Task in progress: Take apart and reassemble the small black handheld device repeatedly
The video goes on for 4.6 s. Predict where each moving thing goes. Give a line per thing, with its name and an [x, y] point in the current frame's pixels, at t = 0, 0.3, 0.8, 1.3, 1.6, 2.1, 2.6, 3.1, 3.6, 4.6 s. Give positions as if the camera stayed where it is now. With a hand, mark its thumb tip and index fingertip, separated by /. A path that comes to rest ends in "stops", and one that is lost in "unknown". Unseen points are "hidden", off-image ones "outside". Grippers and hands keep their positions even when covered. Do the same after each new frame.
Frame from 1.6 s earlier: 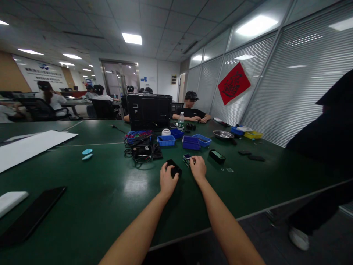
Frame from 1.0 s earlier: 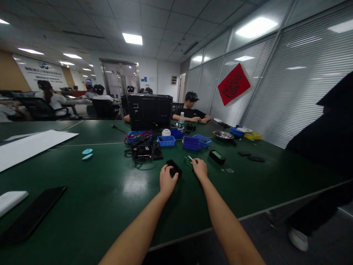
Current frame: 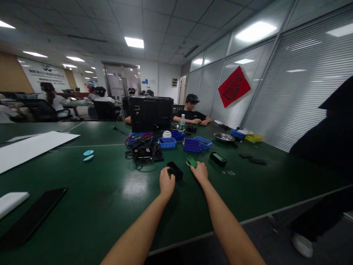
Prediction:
black plastic device housing: [175, 171] [175, 171] [178, 174] [180, 175] [180, 174] [180, 174] [182, 169] [184, 166] [181, 166] [174, 170]
green circuit board with display: [192, 162] [188, 163] [183, 167] [185, 166] [187, 158] [180, 169] [182, 166] [185, 163] hidden hidden
right hand: [191, 166]/[195, 164] [188, 168]/[190, 162] [186, 171]/[185, 164] [188, 169]/[189, 163] [191, 163]/[191, 158] [185, 173]/[184, 166] [183, 172]/[185, 165] [187, 165]/[189, 164] [182, 170]/[185, 164] [183, 165]/[181, 171]

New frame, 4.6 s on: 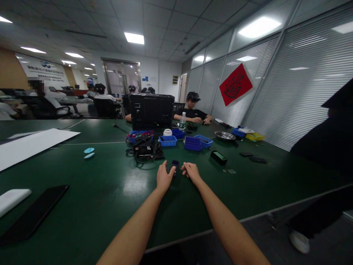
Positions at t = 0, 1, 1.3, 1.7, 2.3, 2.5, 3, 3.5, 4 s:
black plastic device housing: [175, 168] [164, 171] [148, 174] [115, 174] [94, 171] [94, 171] [138, 174] [169, 169] [177, 165]
left hand: [173, 167]/[167, 161] [164, 178]/[160, 166] [147, 182]/[144, 170] [116, 179]/[109, 171] [93, 169]/[79, 171] [99, 172]/[89, 170] [138, 179]/[134, 170] [171, 175]/[164, 164] [174, 177]/[173, 165]
right hand: [184, 163]/[182, 169] [186, 167]/[189, 170] [185, 168]/[188, 171] [184, 168]/[187, 171] [184, 168]/[187, 171] [184, 169]/[186, 172] [183, 170]/[185, 173] [183, 167]/[185, 171] [177, 169]/[181, 162]

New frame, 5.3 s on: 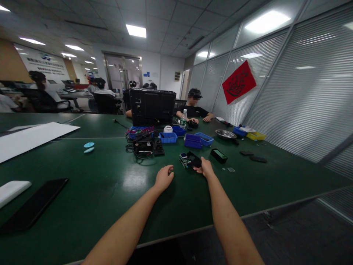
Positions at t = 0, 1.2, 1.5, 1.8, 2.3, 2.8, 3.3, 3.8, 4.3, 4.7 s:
black plastic device housing: [194, 160] [178, 170] [179, 170] [179, 170] [180, 171] [179, 170] [182, 174] [179, 169] stops
green circuit board with display: [185, 160] [185, 160] [186, 159] [188, 158] [191, 157] [195, 156] [192, 157] [187, 154] [180, 162] [179, 166]
left hand: [172, 174]/[173, 166] [172, 169]/[169, 159] [175, 171]/[175, 162] [175, 172]/[176, 168] [174, 172]/[175, 167] [174, 172]/[172, 162] [177, 178]/[175, 166] [174, 173]/[170, 164] stops
right hand: [201, 157]/[198, 160] [189, 158]/[189, 164] [187, 163]/[188, 158] [188, 162]/[190, 158] [190, 161]/[194, 156] [195, 158]/[200, 156] [193, 160]/[198, 158] [191, 159]/[190, 153] [184, 165]/[182, 159] [185, 164]/[182, 159]

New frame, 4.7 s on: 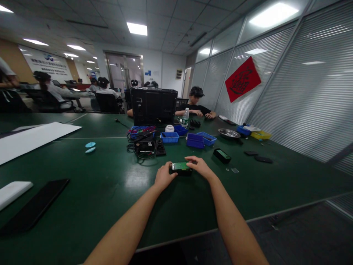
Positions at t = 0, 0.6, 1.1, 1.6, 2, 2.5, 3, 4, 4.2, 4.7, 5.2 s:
black plastic device housing: [180, 171] [181, 170] [191, 160] [196, 158] [193, 158] [185, 160] [178, 163] [151, 168] [133, 168] [90, 165] [102, 165]
green circuit board with display: [181, 166] [181, 167] [191, 158] [196, 156] hidden hidden hidden hidden hidden hidden hidden
left hand: [176, 175]/[173, 164] [176, 174]/[173, 164] [171, 171]/[170, 163] [171, 171]/[171, 164] [171, 170]/[171, 164] [171, 171]/[171, 164] [173, 168]/[169, 161] [150, 176]/[151, 165] [133, 175]/[133, 164] [99, 166]/[83, 162] [106, 167]/[97, 162]
right hand: [187, 165]/[184, 160] [186, 169]/[183, 162] [190, 163]/[194, 160] [197, 160]/[200, 157] [191, 163]/[196, 156] [181, 165]/[184, 157] [182, 161]/[181, 159] [182, 162]/[180, 163] stops

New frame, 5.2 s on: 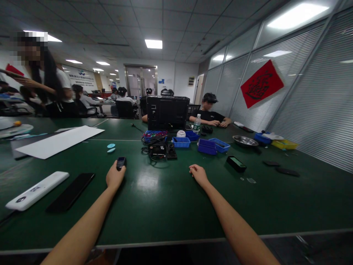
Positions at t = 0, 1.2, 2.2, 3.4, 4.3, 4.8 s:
black plastic device housing: [121, 163] [194, 168] [192, 166] [192, 172] [191, 177] [191, 175]
green circuit board with display: hidden hidden hidden [208, 163] [208, 164] [198, 166]
left hand: [124, 166]/[117, 161] [185, 174]/[183, 163] [188, 178]/[189, 166] [186, 172]/[183, 163] [184, 179]/[188, 168] [184, 178]/[186, 165]
right hand: [191, 169]/[189, 169] [199, 163]/[198, 170] unknown

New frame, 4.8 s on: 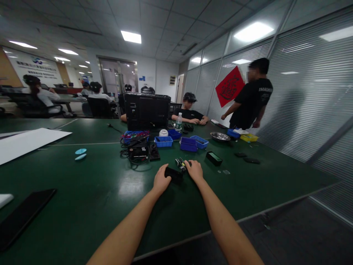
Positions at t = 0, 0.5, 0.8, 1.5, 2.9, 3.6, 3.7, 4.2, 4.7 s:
black plastic device housing: [174, 174] [174, 175] [173, 174] [174, 174] [173, 172] [174, 173] [174, 172] [189, 163] [183, 162]
green circuit board with display: [181, 164] [185, 162] [185, 162] [181, 157] [173, 169] [174, 170] [174, 170] [190, 161] hidden
right hand: [185, 162]/[188, 162] [186, 166]/[189, 160] [185, 165]/[190, 161] [186, 163]/[185, 157] [178, 171]/[177, 164] [178, 173]/[177, 165] [177, 175]/[176, 166] [190, 162]/[193, 161] [183, 169]/[184, 162]

